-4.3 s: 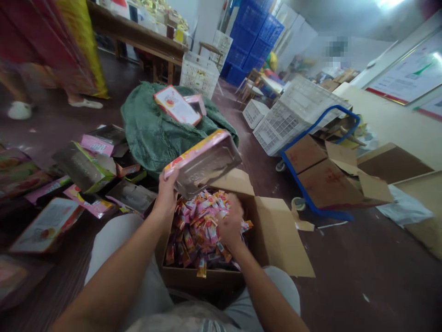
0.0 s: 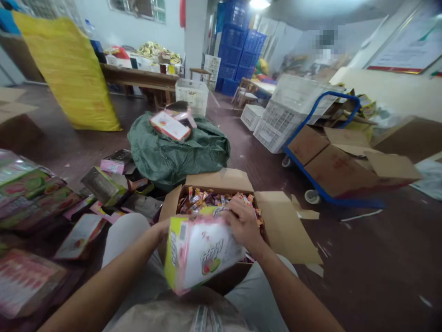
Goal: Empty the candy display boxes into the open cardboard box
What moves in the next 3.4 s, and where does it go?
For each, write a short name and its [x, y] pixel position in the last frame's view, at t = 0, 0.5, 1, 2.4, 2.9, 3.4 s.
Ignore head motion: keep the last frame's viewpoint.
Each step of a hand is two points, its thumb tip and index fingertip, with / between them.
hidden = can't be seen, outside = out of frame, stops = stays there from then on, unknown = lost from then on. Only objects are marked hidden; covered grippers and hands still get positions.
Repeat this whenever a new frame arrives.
green candy display box: [200, 249] [221, 218] [216, 203] [231, 201] [226, 204] [216, 199]
right hand: [223, 208]/[230, 222] [250, 203]/[249, 207] [239, 209]/[230, 206] [268, 200]/[251, 195] unknown

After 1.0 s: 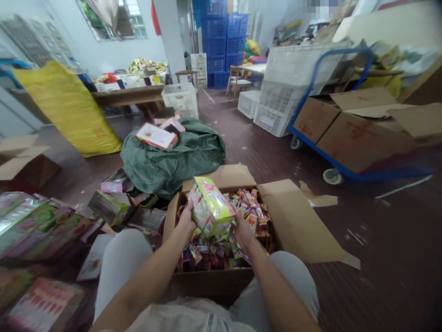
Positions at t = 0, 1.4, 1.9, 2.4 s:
green candy display box: [211, 207] [223, 203] [218, 207] [207, 204]
right hand: [233, 210]/[226, 207] [262, 196]/[245, 192] unknown

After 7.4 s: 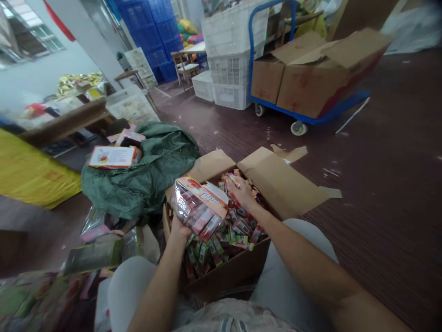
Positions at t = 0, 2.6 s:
right hand: [226, 182]/[230, 180] [197, 225]/[201, 210]

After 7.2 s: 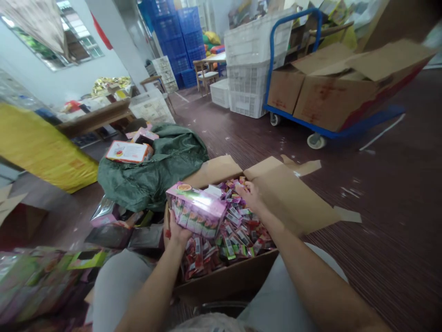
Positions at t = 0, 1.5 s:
pink passion fruit candy display box: [197, 210] [190, 189]
left hand: [173, 205]/[187, 200] [159, 195]/[164, 190]
right hand: [234, 189]/[239, 187] [239, 170]/[223, 169]

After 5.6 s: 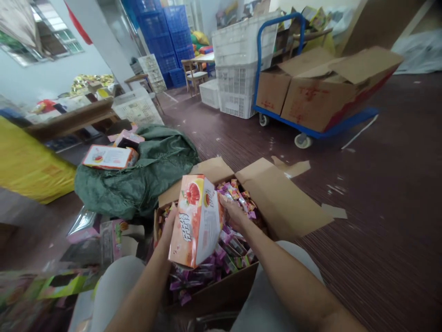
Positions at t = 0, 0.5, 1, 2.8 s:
orange strawberry candy display box: [195, 221] [209, 222] [195, 203] [199, 196]
left hand: [181, 207]/[189, 204] [193, 202]/[200, 200] [171, 210]/[186, 199] unknown
right hand: [217, 198]/[215, 199] [232, 188]/[233, 194] [226, 213]/[225, 196] [235, 181]/[230, 169]

